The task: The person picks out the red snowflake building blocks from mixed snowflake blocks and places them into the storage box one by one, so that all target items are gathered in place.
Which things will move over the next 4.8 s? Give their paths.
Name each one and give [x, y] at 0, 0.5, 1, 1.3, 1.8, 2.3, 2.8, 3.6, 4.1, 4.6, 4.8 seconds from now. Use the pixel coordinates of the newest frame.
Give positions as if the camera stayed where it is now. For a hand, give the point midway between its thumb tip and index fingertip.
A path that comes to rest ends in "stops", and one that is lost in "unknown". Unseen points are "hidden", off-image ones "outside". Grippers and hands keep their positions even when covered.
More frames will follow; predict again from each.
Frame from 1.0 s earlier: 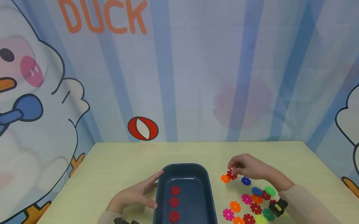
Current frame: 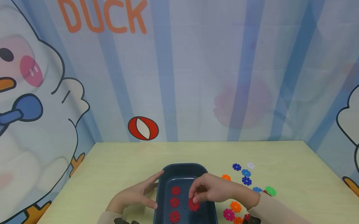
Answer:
red snowflake block: [194, 205] [187, 221] hidden hidden hidden hidden hidden hidden hidden hidden hidden
right hand: [191, 193] [184, 210] [185, 217] [185, 220] [184, 218] [198, 195] [225, 190] [240, 207] [241, 207] stops

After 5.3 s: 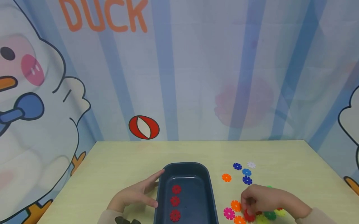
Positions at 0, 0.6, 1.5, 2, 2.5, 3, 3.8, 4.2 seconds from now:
red snowflake block: [250, 216] [234, 196] [200, 206] [193, 218] [194, 221] [196, 223] stops
right hand: [240, 203] [227, 187] [195, 195] [189, 206] [190, 210] [192, 213] [190, 204] [204, 193]

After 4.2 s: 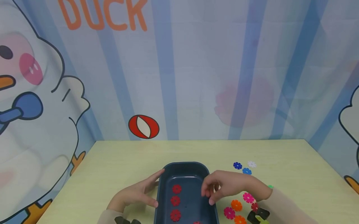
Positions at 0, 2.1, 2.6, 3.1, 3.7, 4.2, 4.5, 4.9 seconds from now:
red snowflake block: hidden hidden hidden hidden [253, 219] [237, 204] [224, 198] [208, 196]

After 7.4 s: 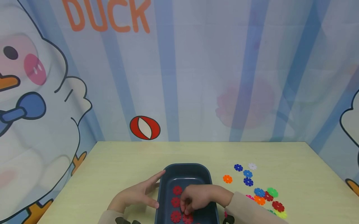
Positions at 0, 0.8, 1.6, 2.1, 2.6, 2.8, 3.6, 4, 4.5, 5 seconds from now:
right hand: [185, 205] [195, 187] [228, 189] [243, 197] [248, 201] stops

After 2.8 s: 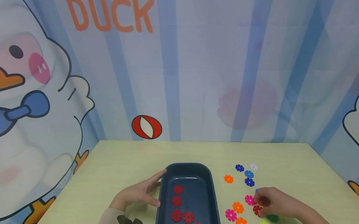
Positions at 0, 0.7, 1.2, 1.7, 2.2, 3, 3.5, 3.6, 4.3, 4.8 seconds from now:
red snowflake block: [258, 210] [258, 210] [257, 210] [258, 210] [257, 209] [256, 206] [239, 188] [233, 185] [199, 190] [194, 199]
right hand: [250, 202] [250, 202] [250, 202] [251, 203] [249, 203] [249, 197] [234, 181] [229, 180] [196, 182] [191, 190]

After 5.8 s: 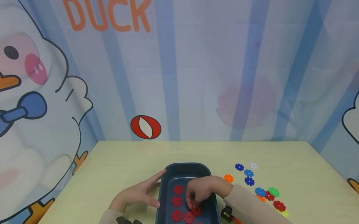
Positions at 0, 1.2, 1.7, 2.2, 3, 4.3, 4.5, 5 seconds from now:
red snowflake block: [279, 206] [279, 206] [279, 206] [279, 206] [279, 204] [274, 198] [266, 193] [242, 188]
right hand: [193, 199] [214, 178] [241, 180] [260, 190] [269, 197] [265, 189] [257, 186] [236, 181]

